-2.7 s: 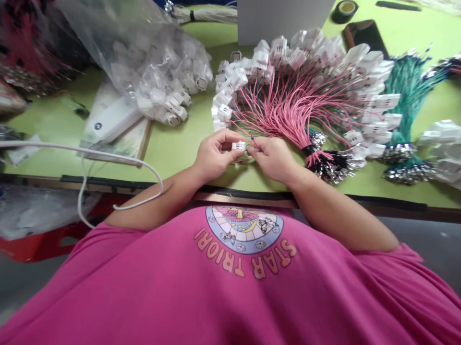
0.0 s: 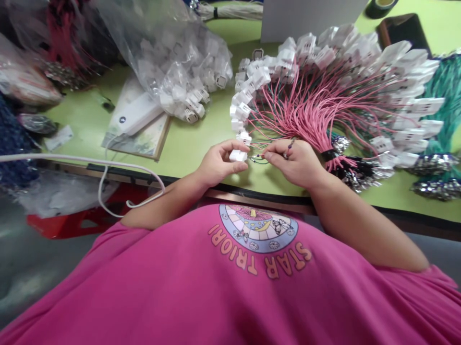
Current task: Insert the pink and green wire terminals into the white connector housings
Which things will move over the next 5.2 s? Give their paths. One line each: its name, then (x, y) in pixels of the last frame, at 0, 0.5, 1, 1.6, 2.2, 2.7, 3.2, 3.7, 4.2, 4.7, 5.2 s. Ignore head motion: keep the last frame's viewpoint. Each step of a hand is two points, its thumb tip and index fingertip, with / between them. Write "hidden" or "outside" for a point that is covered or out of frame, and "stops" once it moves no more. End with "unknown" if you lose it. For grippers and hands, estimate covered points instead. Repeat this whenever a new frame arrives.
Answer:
white connector housing: (238, 156) (239, 159) (243, 152) (248, 157) (249, 178) (247, 172) (249, 144) (255, 154) (260, 150) (246, 157) (246, 157)
left hand: (248, 167)/(246, 153) (237, 147)/(246, 154) (251, 162)/(245, 148) (256, 165)/(247, 153) (250, 181)/(248, 174) (246, 176)/(247, 170) (259, 153)/(253, 141) (258, 160)/(259, 150) (258, 155)/(259, 150) (234, 98)/(244, 77) (239, 103)/(244, 85)
right hand: (265, 155)/(263, 161) (266, 152)/(266, 159) (264, 152)/(264, 161) (259, 158)/(260, 165) (263, 152)/(257, 156) (262, 157)/(260, 160) (272, 146)/(268, 147) (266, 151)/(259, 153) (269, 149)/(268, 157) (263, 150)/(270, 155) (273, 150)/(268, 152)

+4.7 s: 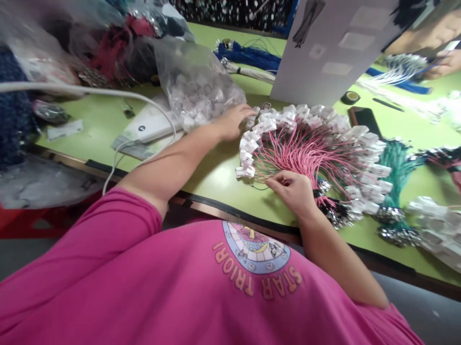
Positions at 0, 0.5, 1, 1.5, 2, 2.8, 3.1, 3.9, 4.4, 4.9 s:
white connector housing: hidden hidden hidden (250, 179) (260, 177) (260, 180) (259, 183) (258, 188) (253, 205) (258, 182)
left hand: (244, 133)/(255, 121) (246, 137)/(253, 125) (240, 141)/(241, 135) (256, 181)/(253, 172) (265, 178)/(261, 173) (266, 186)/(256, 176) (266, 191)/(256, 179) (260, 196)/(255, 186) (252, 210)/(251, 203) (264, 186)/(257, 179)
right hand: (265, 181)/(269, 185) (273, 182)/(268, 183) (273, 180)/(268, 181) (272, 181)/(270, 188) (272, 185)/(269, 192) (267, 186)/(268, 195) (263, 189)/(261, 195) (262, 192)/(262, 200) (260, 190)/(258, 191) (272, 182)/(268, 185)

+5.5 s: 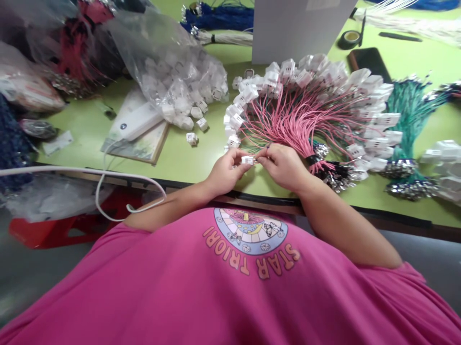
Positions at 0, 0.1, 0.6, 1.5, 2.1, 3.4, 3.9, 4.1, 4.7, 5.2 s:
white connector housing: (247, 161) (247, 159) (250, 164) (251, 166) (247, 178) stops
white connector housing: hidden hidden hidden hidden (231, 167) (237, 165) (244, 184) (245, 188) stops
left hand: (253, 164)/(247, 158) (253, 164)/(247, 159) (255, 167)/(250, 162) (255, 170)/(251, 165) (236, 178)/(236, 160) (246, 176)/(242, 163) (249, 189)/(248, 180) (249, 195)/(249, 186) stops
right hand: (259, 157)/(257, 162) (258, 157)/(255, 162) (261, 160)/(258, 166) (261, 165)/(261, 174) (254, 167)/(247, 168) (253, 170)/(250, 175) (258, 160)/(251, 160) (255, 169)/(247, 168) (249, 143)/(248, 145) (252, 147)/(249, 148)

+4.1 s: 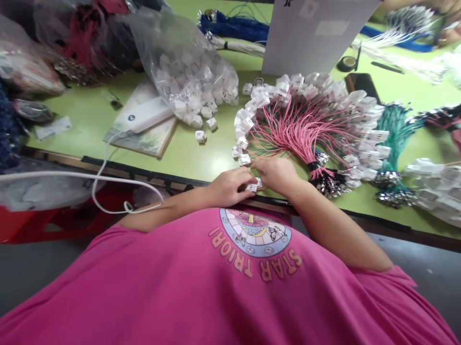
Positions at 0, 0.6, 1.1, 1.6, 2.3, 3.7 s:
white connector housing: (251, 188) (252, 191) (251, 189) (249, 159) (252, 163) (253, 163)
left hand: (255, 195)/(255, 186) (252, 197)/(255, 187) (251, 196)/(254, 186) (255, 167)/(257, 158) (260, 170)/(257, 160) (252, 171)/(254, 160)
right hand: (260, 171)/(252, 170) (257, 146)/(255, 148) (259, 150)/(255, 151) (266, 160)/(261, 162) (264, 161)/(264, 171) (293, 157)/(304, 151)

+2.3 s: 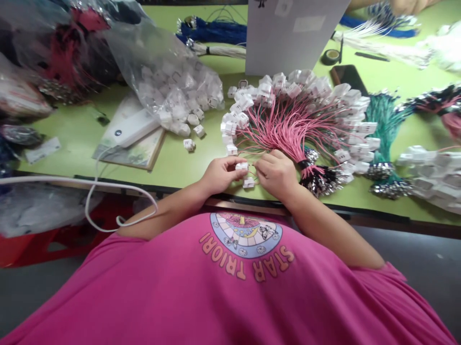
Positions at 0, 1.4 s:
right hand: (254, 164)/(255, 174) (283, 157)/(293, 150)

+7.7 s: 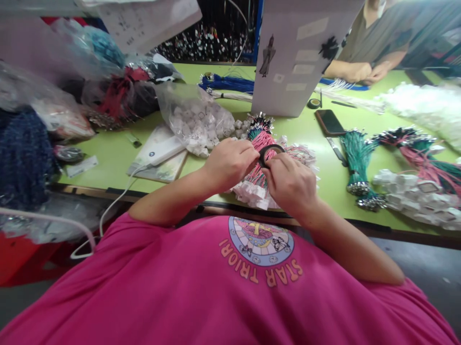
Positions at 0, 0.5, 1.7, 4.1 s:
pink and green wire bundle with white connectors: (262, 172) (262, 172) (270, 161) (277, 169)
black tape roll: (271, 156) (270, 149) (288, 142) hidden
left hand: (258, 159)/(252, 161) (255, 161)/(250, 160) (284, 145)/(279, 145) (277, 185)/(274, 170)
right hand: (263, 168)/(266, 170) (266, 160)/(268, 163) (282, 124)/(288, 129) (266, 173)/(268, 167)

